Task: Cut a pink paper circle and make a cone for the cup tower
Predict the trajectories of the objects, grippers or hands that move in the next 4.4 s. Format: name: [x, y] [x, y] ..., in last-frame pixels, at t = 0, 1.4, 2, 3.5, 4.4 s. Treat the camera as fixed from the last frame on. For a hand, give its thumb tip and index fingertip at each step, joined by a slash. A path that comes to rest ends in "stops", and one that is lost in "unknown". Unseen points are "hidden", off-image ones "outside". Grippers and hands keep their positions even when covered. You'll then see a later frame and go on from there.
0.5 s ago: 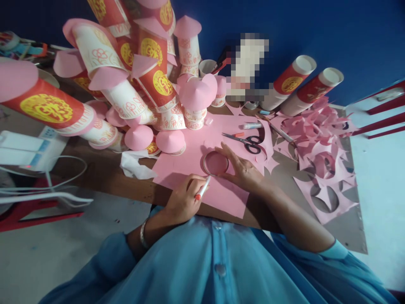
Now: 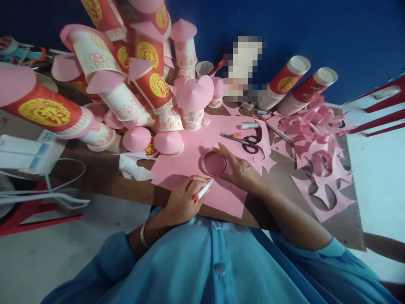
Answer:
white pen with orange end: [204, 191] [207, 170] [253, 179] [223, 188] [225, 186]
left hand: [205, 188]/[208, 186] [207, 167]/[212, 163] [209, 163]/[223, 152] [207, 170]/[221, 152] [210, 171]/[221, 153]
right hand: [217, 174]/[221, 142] [213, 179]/[208, 157] [256, 187]/[257, 190] [231, 201]/[227, 196] [231, 196]/[229, 189]

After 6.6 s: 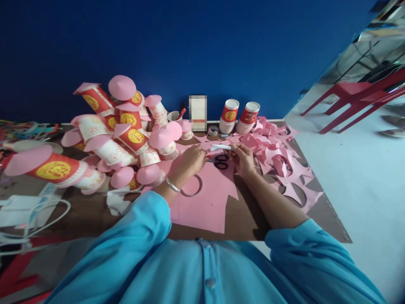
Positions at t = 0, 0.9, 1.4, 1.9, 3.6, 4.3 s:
white pen with orange end: [223, 147] [219, 152] [214, 154] [217, 150] [215, 156] [215, 156]
ring-shaped circle template: [190, 185] [190, 185] [190, 185] [190, 185] [243, 167] hidden
left hand: [207, 156]/[207, 157] [205, 155]/[206, 155] [203, 157]/[203, 156] [195, 165]/[196, 154] [184, 190]/[181, 172] [187, 183]/[184, 169]
right hand: [232, 145]/[231, 148] [225, 148]/[226, 153] [223, 150]/[223, 154] [224, 153]/[221, 151] [254, 167]/[252, 160] [221, 162]/[219, 162]

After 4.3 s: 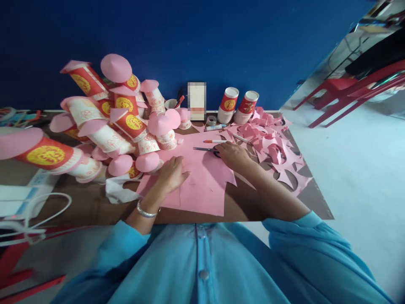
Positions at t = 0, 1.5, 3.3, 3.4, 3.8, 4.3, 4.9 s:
black-handled scissors: [213, 150] [241, 127] [226, 176] [221, 182] [213, 175] [208, 173] [208, 173]
pink paper sheet with scalloped edge: [202, 164] [199, 152] [194, 140] [195, 141] [197, 145] [195, 149] [194, 151]
left hand: [186, 171]/[183, 159] [192, 148]/[184, 141] [184, 142]/[186, 144] unknown
right hand: [220, 151]/[218, 151] [236, 131]/[240, 123] [225, 187]/[217, 170] [219, 193]/[212, 177] [210, 182]/[206, 180] [203, 177]/[203, 183] [201, 177]/[203, 183]

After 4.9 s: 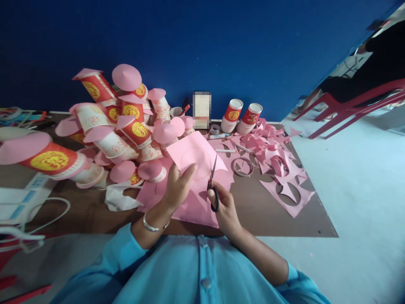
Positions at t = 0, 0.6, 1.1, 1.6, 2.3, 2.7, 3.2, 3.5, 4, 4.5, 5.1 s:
black-handled scissors: [211, 184] [213, 186] [214, 188] [215, 189] [216, 189] [217, 191] [218, 192] [218, 192] [219, 192] stops
pink paper sheet with scalloped edge: [197, 160] [198, 160] [199, 161] [200, 163] [201, 164] [201, 165] [201, 166] [201, 166] [199, 166] [203, 166] [211, 168]
left hand: [198, 163]/[195, 161] [200, 163]/[195, 163] [200, 165]/[197, 167] [198, 164]/[193, 161] [200, 165]/[196, 162] [199, 164]/[198, 167] [199, 164]/[193, 162] [199, 165]/[194, 158] [202, 167]/[199, 157] [199, 163]/[195, 167] [200, 164]/[188, 174]
right hand: [206, 189]/[207, 194] [207, 191]/[206, 195] [208, 193]/[205, 194] [209, 195]/[204, 192] [211, 196]/[206, 192] [212, 197]/[207, 193] [213, 199]/[208, 195] [213, 201]/[208, 196] [215, 201]/[209, 194] stops

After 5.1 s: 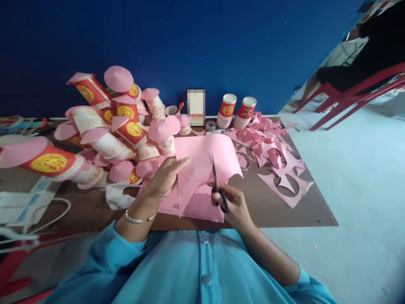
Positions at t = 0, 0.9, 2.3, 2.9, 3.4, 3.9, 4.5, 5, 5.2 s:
pink paper sheet with scalloped edge: [204, 163] [208, 165] [208, 166] [207, 166] [204, 162] [198, 166] [198, 170] stops
left hand: [193, 159]/[183, 170] [192, 162]/[179, 172] [191, 160]/[180, 167] [188, 160]/[179, 167] [189, 156]/[174, 164] [189, 158]/[176, 165] [192, 163]/[179, 169] stops

